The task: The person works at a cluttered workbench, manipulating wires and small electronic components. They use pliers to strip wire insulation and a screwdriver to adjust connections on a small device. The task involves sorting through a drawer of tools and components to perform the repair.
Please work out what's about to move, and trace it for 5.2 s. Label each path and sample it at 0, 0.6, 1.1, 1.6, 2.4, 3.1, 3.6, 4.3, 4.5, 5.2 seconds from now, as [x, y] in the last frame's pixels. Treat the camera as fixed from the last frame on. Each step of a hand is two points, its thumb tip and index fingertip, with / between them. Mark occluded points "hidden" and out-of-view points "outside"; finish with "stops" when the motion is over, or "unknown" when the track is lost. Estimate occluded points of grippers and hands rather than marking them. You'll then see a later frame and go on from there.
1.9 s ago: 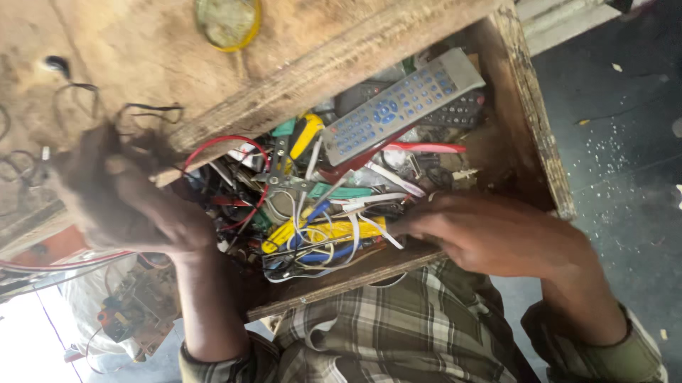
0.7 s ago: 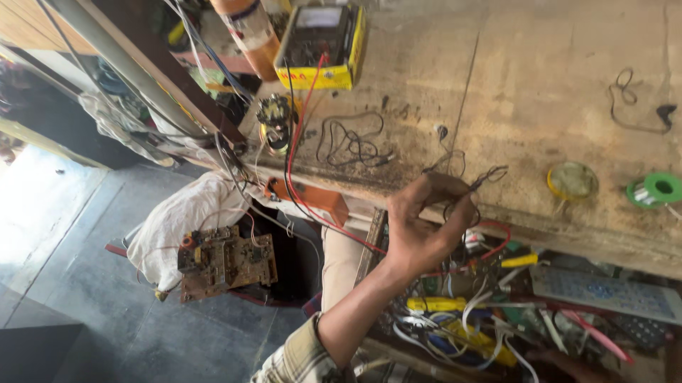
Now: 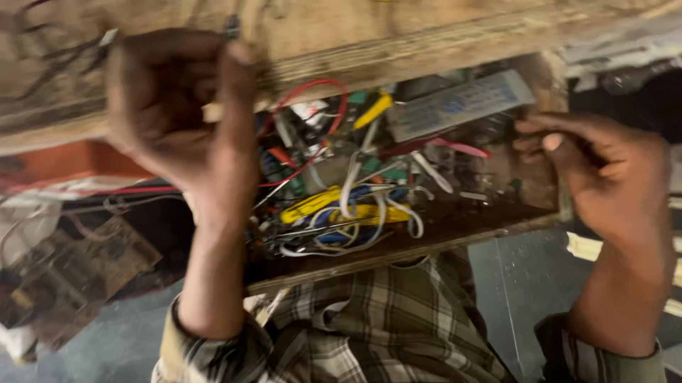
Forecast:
black wired earphones: [232, 30] [206, 54] [199, 58] [189, 60] [194, 55] [187, 51] [187, 58] [244, 104] [256, 110] [261, 116]
yellow-handled tool with white cord: [371, 214] [371, 214] [371, 214] [371, 214] [371, 214] [371, 214] [353, 224] [313, 183] [312, 182] [318, 194]
blue-handled pliers: [328, 226] [328, 226] [328, 226] [328, 226] [328, 226] [328, 226] [328, 226] [290, 194] [290, 193] [300, 187]
left hand: [235, 51]/[205, 57] [212, 90]/[191, 93] [203, 76]/[178, 92] [191, 72]/[159, 84] [195, 72]/[162, 80] [186, 68]/[153, 68] [179, 82]/[164, 57] [189, 87]/[194, 80] [193, 87]/[202, 86] [208, 93]/[209, 108]
right hand: [541, 143]/[527, 124] [349, 263]/[337, 211] [475, 188]/[429, 180] [443, 206]/[430, 201] [454, 207]/[440, 199] [468, 167]/[461, 149] [404, 220]/[371, 216] [353, 169]/[314, 178] [354, 167]/[314, 170] [352, 196]/[310, 183]

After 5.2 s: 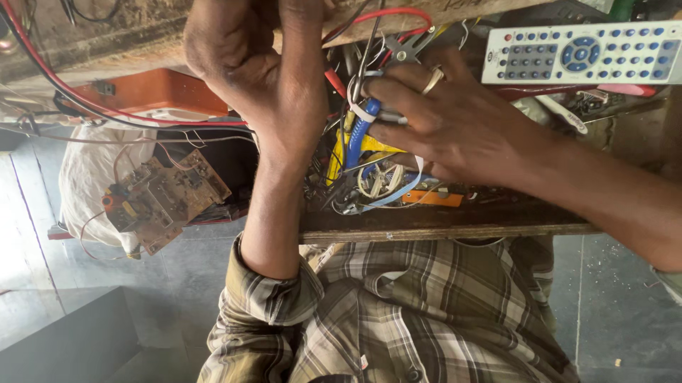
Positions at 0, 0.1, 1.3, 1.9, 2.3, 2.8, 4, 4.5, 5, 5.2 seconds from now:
black wired earphones: [352, 19] [352, 17] [359, 31] [350, 22] [351, 21] [348, 15] [347, 7] stops
yellow-handled tool with white cord: [379, 143] [379, 132] [386, 125] [384, 128] [382, 129] [378, 134] [389, 137] stops
left hand: outside/[294, 1] outside outside outside/[291, 11] outside outside outside outside outside outside
right hand: [417, 151]/[374, 128] [406, 137]/[374, 119] [412, 201]/[391, 168] [405, 206]/[383, 166] [409, 199]/[378, 167] [411, 196]/[396, 183] [429, 177]/[396, 183] [434, 188]/[413, 189] [439, 180]/[408, 178] [432, 199]/[415, 195]

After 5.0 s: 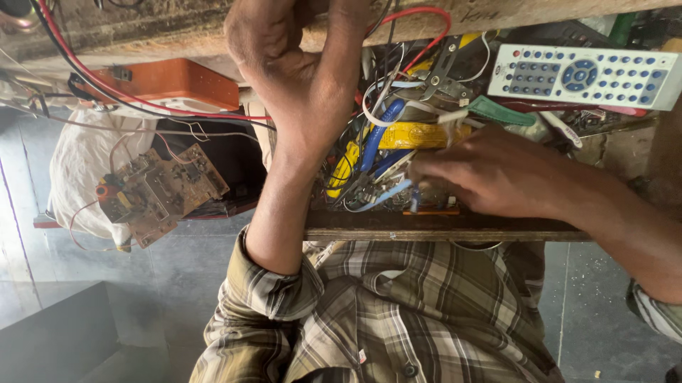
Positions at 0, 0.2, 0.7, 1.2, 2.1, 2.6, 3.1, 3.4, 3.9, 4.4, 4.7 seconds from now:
black wired earphones: [386, 17] [383, 16] outside outside outside outside outside outside outside stops
left hand: outside outside/[341, 1] outside outside outside outside outside outside outside stops
right hand: [442, 187]/[412, 184] [434, 205]/[417, 202] [527, 61]/[522, 41] outside outside outside outside outside outside outside outside

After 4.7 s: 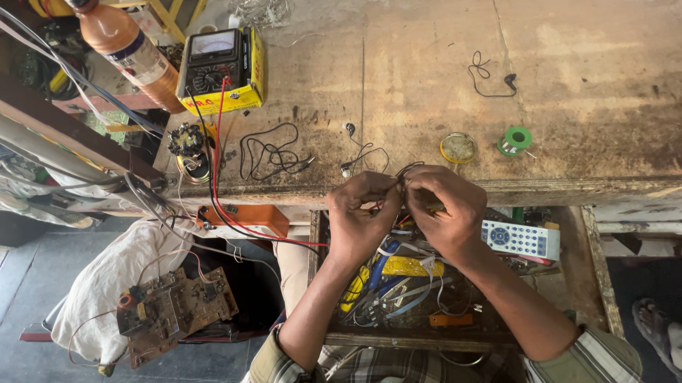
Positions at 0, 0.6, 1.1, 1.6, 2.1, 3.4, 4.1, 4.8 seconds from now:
black wired earphones: [401, 178] [399, 174] [399, 171] [400, 174] [398, 171] [407, 168] [392, 185] [391, 147]
green-handled wire stripper pliers: [443, 260] [443, 260] [443, 260] [443, 260] [443, 260] [443, 260] [443, 260] [436, 235]
left hand: [394, 189]/[395, 184] [400, 189]/[380, 163] [403, 190]/[390, 176] [404, 189]/[390, 179] [396, 184]/[374, 161] [398, 181]/[400, 170] [386, 192]/[388, 190] [394, 167]/[397, 158]
right hand: [409, 187]/[413, 181] [413, 181]/[418, 175] [415, 180]/[420, 173] [419, 179]/[423, 173] [416, 180]/[422, 174] [422, 179]/[431, 163] [455, 187]/[457, 179] [439, 257]/[435, 231]

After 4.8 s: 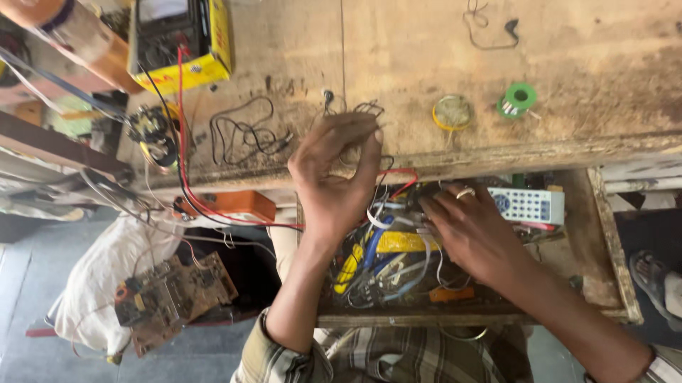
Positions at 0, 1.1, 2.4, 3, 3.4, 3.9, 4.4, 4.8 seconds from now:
black wired earphones: [362, 113] [349, 129] [360, 128] stops
green-handled wire stripper pliers: [426, 204] [423, 298] [438, 253] [437, 250] stops
left hand: [369, 135]/[370, 125] [368, 195]/[366, 198] [414, 223]/[406, 221] [413, 229]/[414, 210] [409, 225]/[407, 218] [412, 219]/[408, 212] [412, 217]/[408, 208] [411, 217]/[409, 207]
right hand: [431, 226]/[426, 198] [408, 298]/[404, 249] [427, 278]/[415, 239] [430, 276]/[414, 231] [430, 275]/[417, 237] [427, 276]/[412, 228] [426, 274]/[415, 237] [424, 275]/[410, 241]

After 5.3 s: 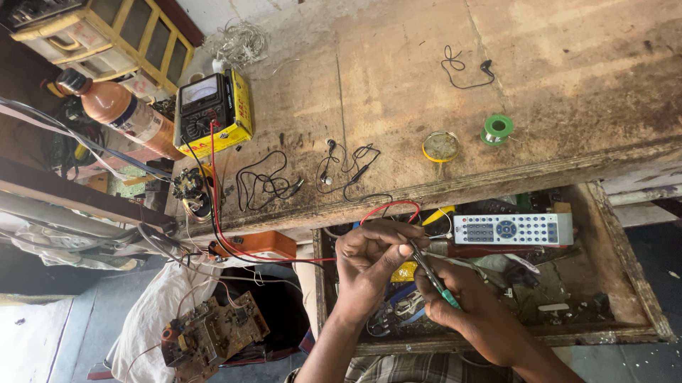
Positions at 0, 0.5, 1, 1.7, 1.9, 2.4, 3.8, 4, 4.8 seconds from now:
black wired earphones: [358, 173] [357, 172] [359, 173] [356, 173] [355, 173] [355, 176] [341, 184] [351, 185] [357, 179]
green-handled wire stripper pliers: [436, 281] [435, 280] [434, 283] [429, 281] [428, 278] [445, 289] [458, 327] stops
left hand: [408, 250]/[404, 243] [409, 250]/[404, 245] [406, 250]/[400, 246] [402, 250]/[396, 244] [399, 247]/[392, 241] [373, 222]/[372, 218] [347, 210]/[342, 191] [341, 195]/[342, 183] [345, 188]/[348, 181]
right hand: [426, 306]/[425, 295] [429, 306]/[419, 279] [426, 308]/[428, 296] [420, 302]/[426, 297] [418, 302]/[424, 295] [428, 301]/[428, 247] [389, 186]/[383, 184] [372, 188]/[362, 178] [373, 178]/[367, 173]

